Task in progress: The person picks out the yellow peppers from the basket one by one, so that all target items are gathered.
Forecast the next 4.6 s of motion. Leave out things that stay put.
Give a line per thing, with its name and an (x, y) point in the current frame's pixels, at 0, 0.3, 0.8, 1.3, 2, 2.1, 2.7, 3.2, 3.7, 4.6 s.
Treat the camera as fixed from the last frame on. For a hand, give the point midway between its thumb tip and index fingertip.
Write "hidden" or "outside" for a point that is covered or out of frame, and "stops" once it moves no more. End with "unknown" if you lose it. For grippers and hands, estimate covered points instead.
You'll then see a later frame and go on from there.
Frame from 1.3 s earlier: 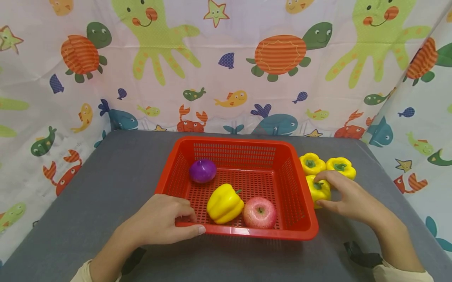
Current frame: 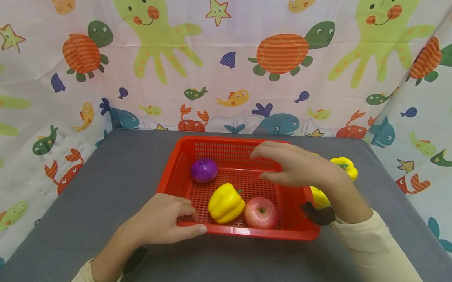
yellow bell pepper: (226, 204) (226, 204) (225, 204) (225, 206) (232, 189) (234, 190) (232, 191) (234, 186) stops
right hand: (258, 171) (244, 182) (230, 199) (226, 202) (229, 189) (229, 191) (230, 192) (233, 188) stops

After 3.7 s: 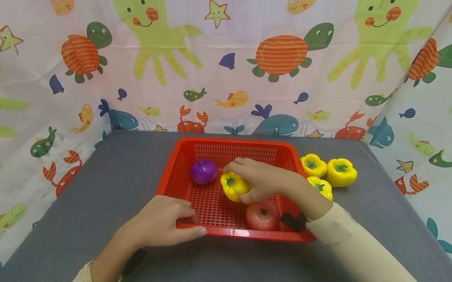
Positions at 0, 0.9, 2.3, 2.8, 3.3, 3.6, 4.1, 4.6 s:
yellow bell pepper: (236, 186) (236, 186) (251, 179) (264, 182) (285, 185) (298, 185) (322, 184) (338, 188)
right hand: (233, 188) (234, 188) (247, 180) (260, 183) (280, 187) (294, 187) (317, 186) (334, 188)

